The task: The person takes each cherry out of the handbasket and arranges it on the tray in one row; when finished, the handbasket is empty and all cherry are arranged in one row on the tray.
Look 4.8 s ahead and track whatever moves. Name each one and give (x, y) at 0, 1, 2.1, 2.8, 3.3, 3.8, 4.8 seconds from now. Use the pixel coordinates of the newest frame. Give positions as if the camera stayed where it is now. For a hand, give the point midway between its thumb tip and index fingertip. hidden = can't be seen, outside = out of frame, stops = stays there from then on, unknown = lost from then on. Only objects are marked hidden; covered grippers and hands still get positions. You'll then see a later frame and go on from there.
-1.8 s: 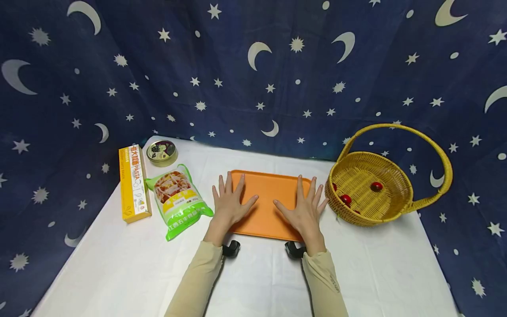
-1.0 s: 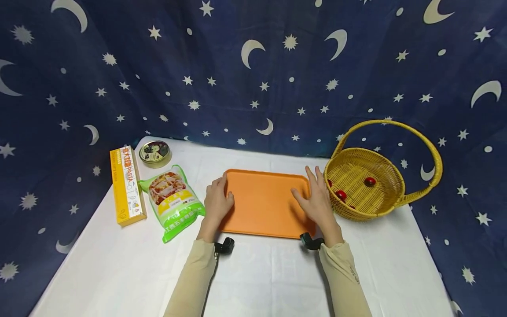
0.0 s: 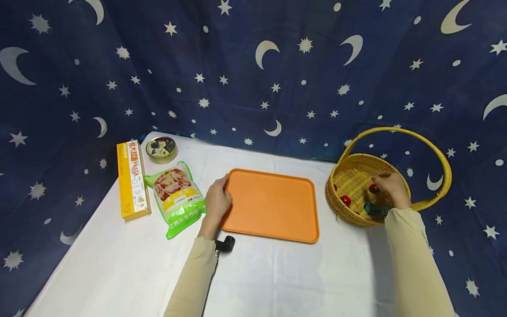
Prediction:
dark red cherry: (374, 188) (369, 182) (269, 177) (248, 173) (246, 173) stops

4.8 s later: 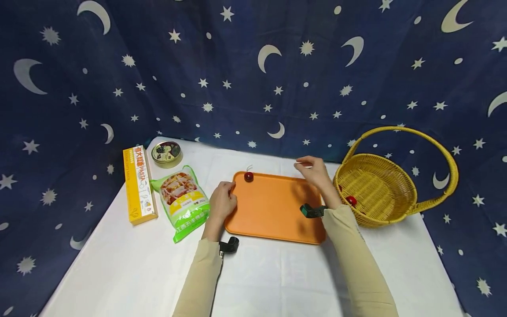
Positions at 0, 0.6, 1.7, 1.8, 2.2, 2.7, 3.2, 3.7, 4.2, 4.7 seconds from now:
red cherry: (340, 188) hidden (347, 179) (350, 174) (330, 168) (273, 177) (259, 176) stops
right hand: (298, 163) (349, 176) (350, 176) (352, 171) (331, 167) (276, 176) (261, 176) (264, 174) (268, 176) (309, 163)

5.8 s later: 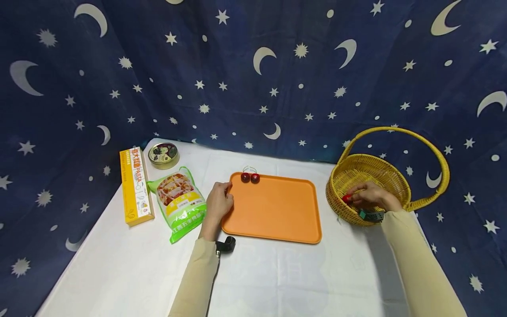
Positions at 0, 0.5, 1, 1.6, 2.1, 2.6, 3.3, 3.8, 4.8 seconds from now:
red cherry: (347, 199) (349, 196) (342, 177) (280, 177) (263, 178) stops
right hand: (352, 199) (350, 198) (344, 175) (282, 176) (265, 178) (280, 172) (339, 170) (339, 188) (340, 197)

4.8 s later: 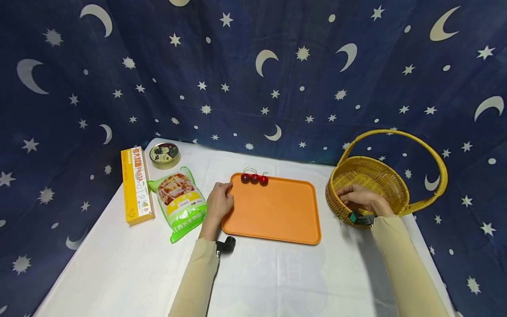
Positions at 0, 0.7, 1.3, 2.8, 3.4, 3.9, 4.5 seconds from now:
dark red cherry: hidden (343, 196) (345, 195) (347, 173) (296, 176) (274, 181) (273, 181)
right hand: (340, 198) (344, 194) (345, 194) (348, 170) (299, 174) (277, 179) (277, 180)

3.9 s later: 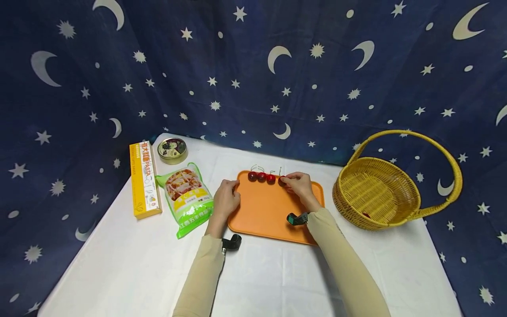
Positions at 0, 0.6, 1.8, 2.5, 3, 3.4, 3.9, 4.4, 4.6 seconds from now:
red cherry: (366, 215) (366, 215) hidden hidden (355, 198) (356, 189) (343, 180) (311, 177) (301, 180)
right hand: (285, 179) (285, 180) (351, 194) (355, 209) (357, 195) (357, 185) (344, 177) (314, 177) (303, 180)

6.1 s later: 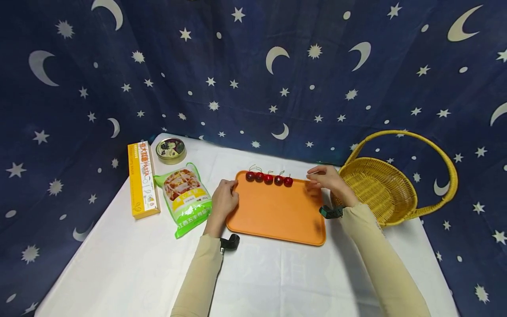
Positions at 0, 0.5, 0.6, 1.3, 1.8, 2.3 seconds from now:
red cherry: hidden hidden hidden (369, 214) (363, 207) (360, 193)
right hand: (311, 175) (359, 184) (365, 190) (362, 207) (356, 206) (361, 190)

